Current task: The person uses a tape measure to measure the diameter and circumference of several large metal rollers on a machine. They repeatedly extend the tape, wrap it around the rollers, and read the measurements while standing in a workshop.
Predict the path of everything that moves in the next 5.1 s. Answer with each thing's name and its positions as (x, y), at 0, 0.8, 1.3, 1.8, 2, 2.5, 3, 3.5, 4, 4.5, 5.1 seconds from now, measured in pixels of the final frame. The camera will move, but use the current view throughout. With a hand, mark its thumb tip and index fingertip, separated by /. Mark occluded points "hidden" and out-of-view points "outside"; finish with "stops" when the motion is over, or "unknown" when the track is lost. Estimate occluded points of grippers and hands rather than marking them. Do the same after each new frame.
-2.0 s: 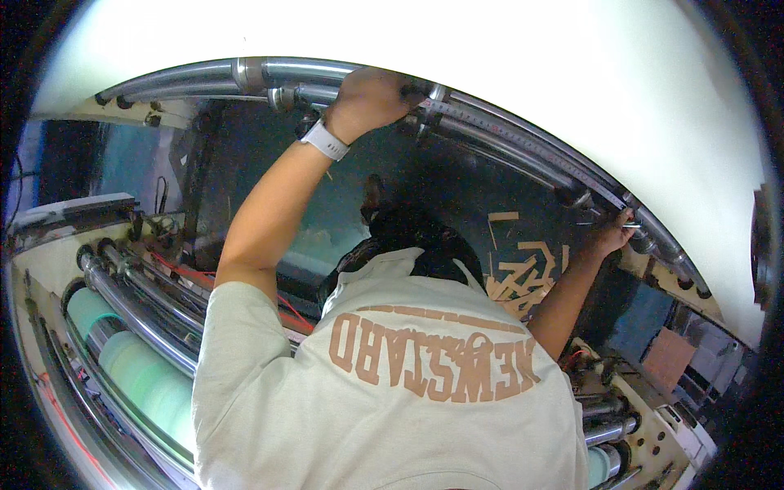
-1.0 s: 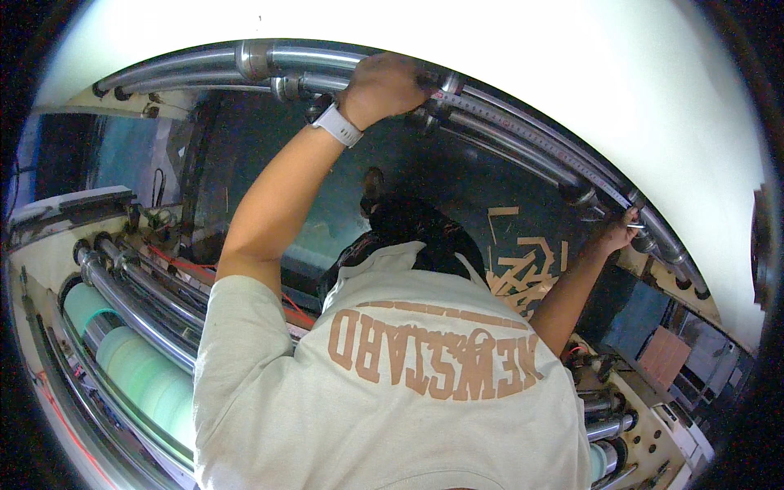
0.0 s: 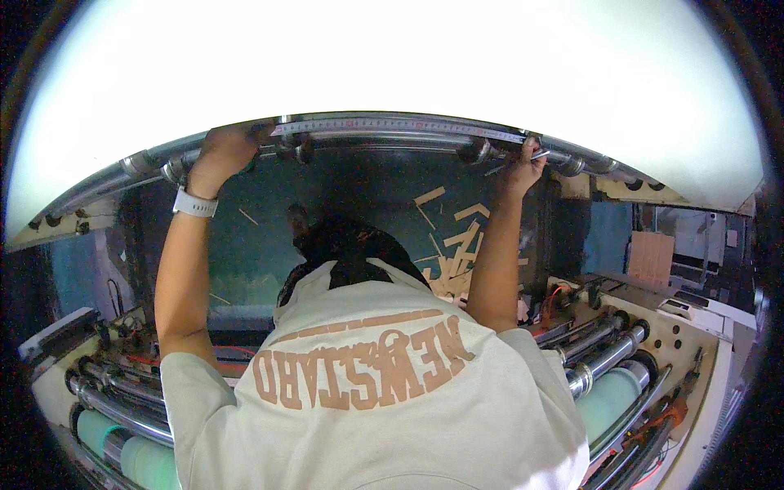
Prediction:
tape measure with white blade: (392, 124) (395, 124) (397, 117) (400, 117) (401, 116) (404, 111) (400, 113) (403, 109) (407, 117) (345, 224) (339, 223)
metal hex key: (524, 160) (526, 159) (535, 158) (539, 156) (541, 156) (547, 153) (544, 154) (550, 151) (546, 171) (541, 194) (531, 153)
left hand: (270, 129)/(269, 115) (271, 128)/(269, 116) (280, 124)/(278, 113) (284, 122)/(278, 113) (282, 122)/(276, 116) (276, 122)/(274, 117) (275, 120)/(271, 115) (285, 113)/(274, 110) (279, 119)/(272, 113) (266, 237)/(260, 237) (287, 262)/(282, 265)
right hand: (529, 140)/(529, 148) (530, 141)/(533, 145) (537, 139)/(535, 141) (540, 140)/(537, 135) (540, 138)/(538, 135) (547, 139)/(543, 131) (539, 134)/(540, 131) (547, 137)/(541, 126) (538, 138)/(536, 137) (548, 168)/(537, 170) (535, 157)/(532, 146)

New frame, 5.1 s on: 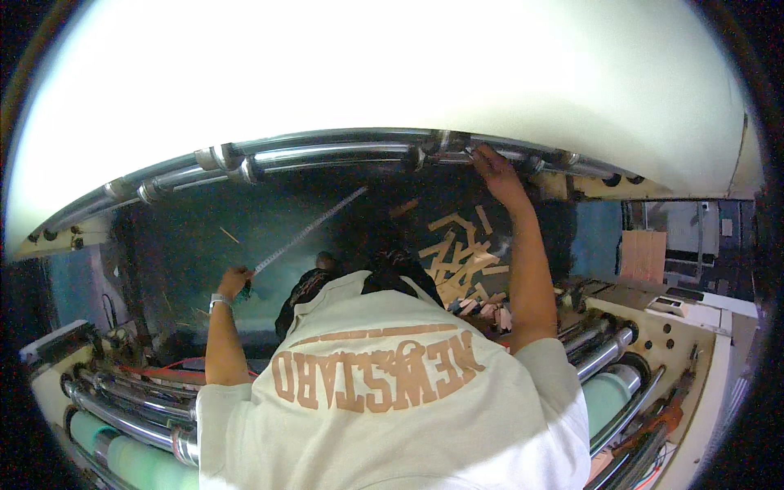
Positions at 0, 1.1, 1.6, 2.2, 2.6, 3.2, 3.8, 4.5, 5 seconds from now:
tape measure with white blade: (300, 236) (330, 249) (284, 255) (306, 227) (318, 180) (326, 159) (334, 150) (328, 157) (331, 156)
metal hex key: (473, 156) (466, 150) (471, 155) (473, 185) (441, 170) (441, 164) (441, 169) (413, 193) (405, 191)
left hand: (252, 273)/(249, 276) (296, 300)/(295, 308) (238, 288)/(234, 293) (235, 257)/(231, 262) (231, 202)/(227, 201) (243, 171)/(240, 169) (249, 164)/(247, 161) (244, 165)/(241, 164) (243, 166)/(239, 164)
right hand: (476, 159)/(476, 149) (466, 152)/(467, 153) (461, 159)/(472, 152) (469, 178)/(461, 174) (435, 172)/(433, 170) (435, 154)/(437, 158) (445, 150)/(446, 153) (437, 166)/(425, 171) (433, 164)/(417, 166)

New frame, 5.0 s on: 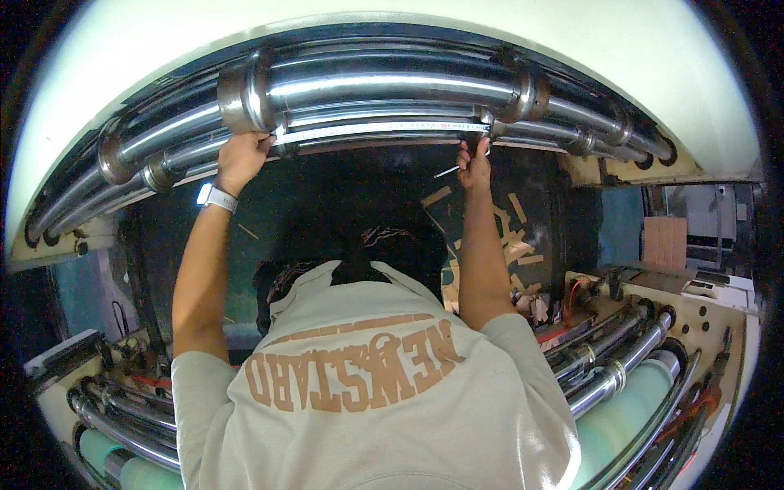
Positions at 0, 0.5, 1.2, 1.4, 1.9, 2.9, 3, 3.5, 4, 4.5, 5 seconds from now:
metal hex key: (456, 169) (454, 169) (454, 168) (454, 169) (495, 147) (463, 167) (462, 168) (457, 170) (492, 163) (496, 149) (482, 167)
right hand: (486, 139)/(467, 142) (488, 138)/(466, 145) (489, 139)/(468, 144) (488, 139)/(470, 140) (495, 127)/(496, 132) (489, 137)/(477, 148) (486, 135)/(472, 145) (487, 139)/(469, 141) (496, 139)/(497, 142) (497, 128)/(498, 130) (494, 141)/(489, 149)

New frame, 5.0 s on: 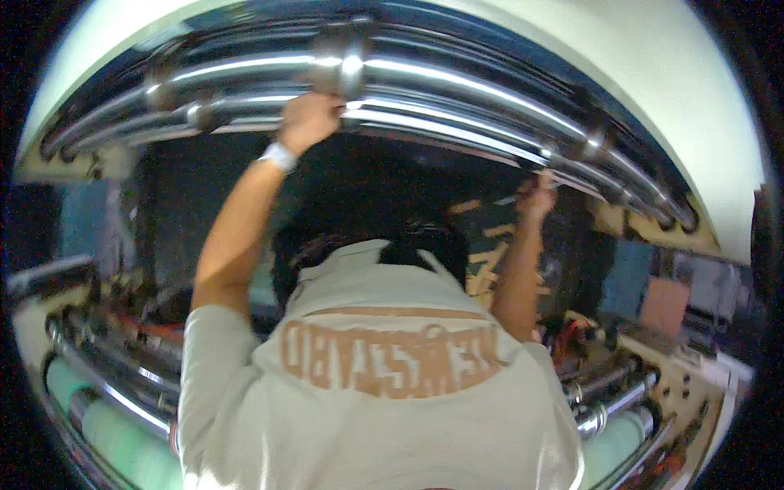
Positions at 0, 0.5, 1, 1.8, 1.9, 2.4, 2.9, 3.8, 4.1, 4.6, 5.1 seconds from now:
metal hex key: (527, 194) (504, 187) (503, 188) (545, 183) (545, 181) (544, 181) (497, 194) (498, 182) (540, 192) (546, 183) (546, 180)
right hand: (545, 172)/(538, 178) (542, 167)/(519, 165) (540, 166)/(523, 162) (552, 162)/(552, 166) (552, 162)/(553, 166) (551, 159)/(552, 162) (537, 170)/(518, 174) (534, 167)/(519, 166) (545, 170)/(544, 174) (552, 165)/(553, 166) (555, 161)/(555, 161)

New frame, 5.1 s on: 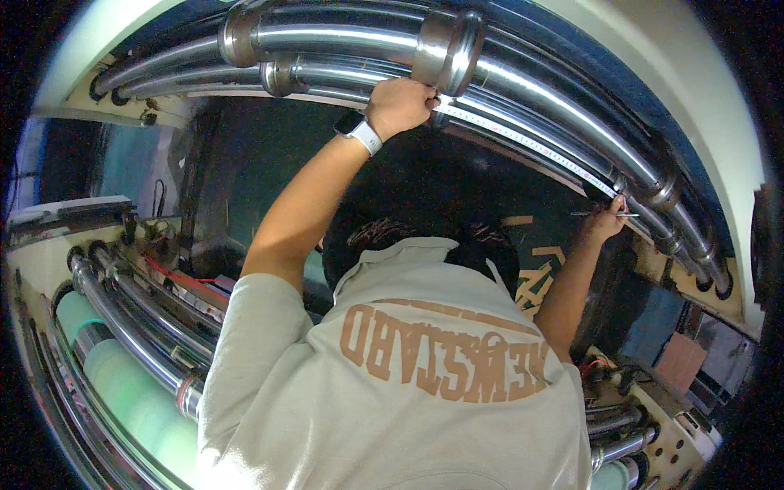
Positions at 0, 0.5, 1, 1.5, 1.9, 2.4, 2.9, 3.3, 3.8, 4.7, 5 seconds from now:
tape measure with white blade: (529, 140) (530, 139) (533, 138) (532, 136) (532, 137) (531, 138) (531, 138) (530, 139) (530, 142) (373, 195) (376, 187)
metal hex key: (609, 214) (609, 213) (608, 213) (607, 212) (608, 213) (606, 213) (608, 214) (608, 214) (611, 215) (612, 220) (625, 227)
left hand: (436, 105)/(428, 101) (432, 100)/(426, 99) (436, 100)/(426, 98) (433, 97)/(428, 94) (433, 99)/(428, 96) (432, 100)/(429, 95) (434, 98)/(428, 95) (435, 100)/(428, 96) (434, 100)/(425, 96) (310, 199)/(302, 198) (310, 196)/(302, 196)
right hand: (621, 197)/(620, 197) (623, 195)/(620, 195) (624, 195)/(621, 198) (626, 194)/(625, 195) (625, 194)/(625, 196) (625, 194)/(623, 198) (623, 194)/(623, 197) (624, 194)/(622, 201) (621, 195)/(621, 199) (605, 224)/(607, 218) (609, 226)/(611, 217)

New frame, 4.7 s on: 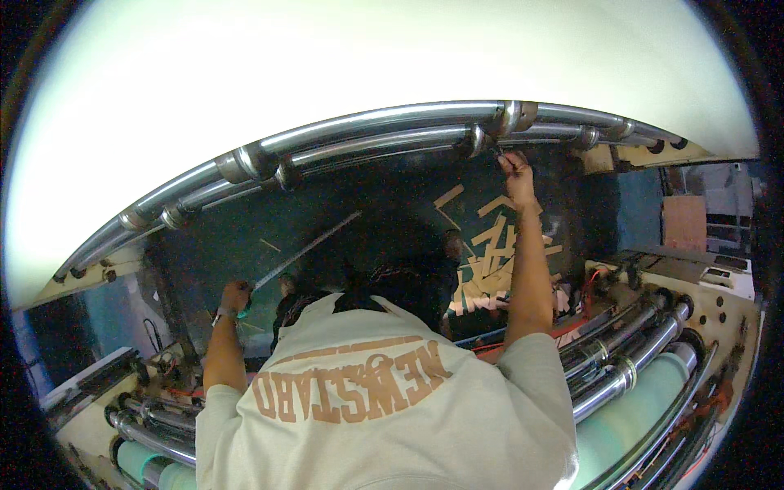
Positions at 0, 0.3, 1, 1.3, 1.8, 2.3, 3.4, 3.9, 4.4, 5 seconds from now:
tape measure with white blade: (299, 256) (300, 247) (323, 244) (317, 248) (327, 246) (352, 242) (390, 324) (441, 307) (445, 296) (408, 326)
metal hex key: (506, 157) (520, 156) (507, 156) (495, 156) (497, 160) hidden (294, 342) (363, 383) (334, 350) (286, 414)
left hand: (252, 286)/(248, 288) (253, 282)/(249, 285) (271, 274)/(266, 277) (265, 277)/(260, 280) (273, 275)/(266, 282) (307, 272)/(302, 272) (440, 349)/(446, 349) (469, 327)/(478, 325) (485, 316)/(495, 315) (445, 348)/(455, 344)
right hand: (501, 165)/(500, 158) (502, 166)/(500, 156) (507, 162)/(500, 153) (489, 162)/(486, 167) (486, 165)/(482, 169) (491, 169)/(488, 161) (301, 347)/(305, 344) (362, 382)/(366, 383) (336, 349)/(335, 351) (273, 410)/(281, 416)

